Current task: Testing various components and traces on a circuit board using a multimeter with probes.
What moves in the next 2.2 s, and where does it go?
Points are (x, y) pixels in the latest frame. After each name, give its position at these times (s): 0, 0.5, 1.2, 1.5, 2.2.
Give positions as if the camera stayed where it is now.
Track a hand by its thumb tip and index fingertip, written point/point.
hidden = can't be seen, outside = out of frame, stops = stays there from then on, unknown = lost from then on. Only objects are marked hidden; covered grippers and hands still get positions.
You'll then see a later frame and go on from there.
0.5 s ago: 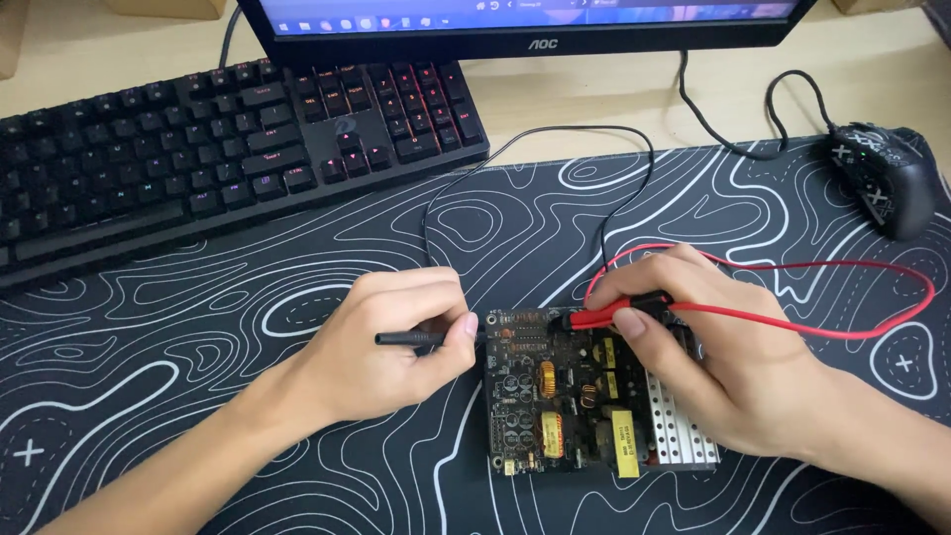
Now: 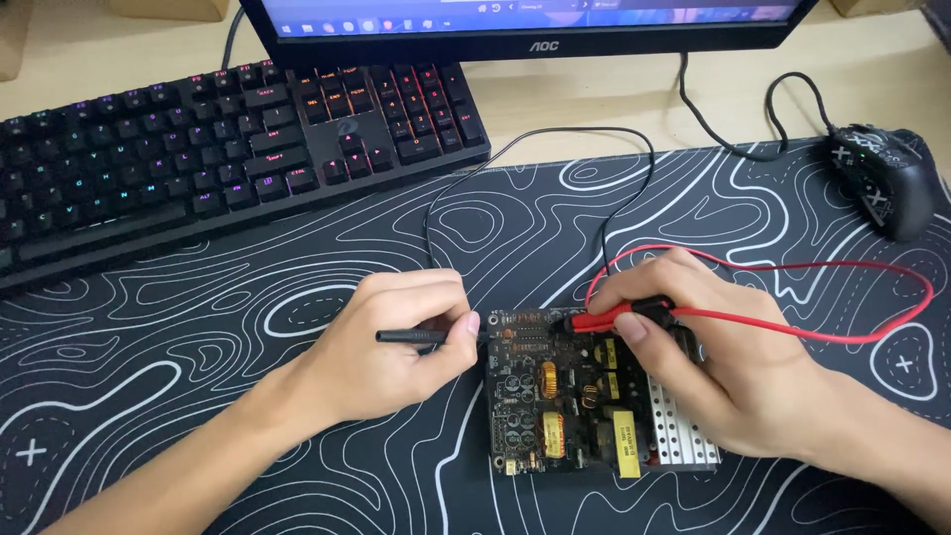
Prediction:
red multimeter probe: (611, 317) (604, 332) (611, 328) (611, 328) (658, 314)
right hand: (636, 321)/(604, 309) (626, 337)/(588, 327) (628, 333)/(597, 325) (630, 334)/(599, 329) (672, 311)/(642, 303)

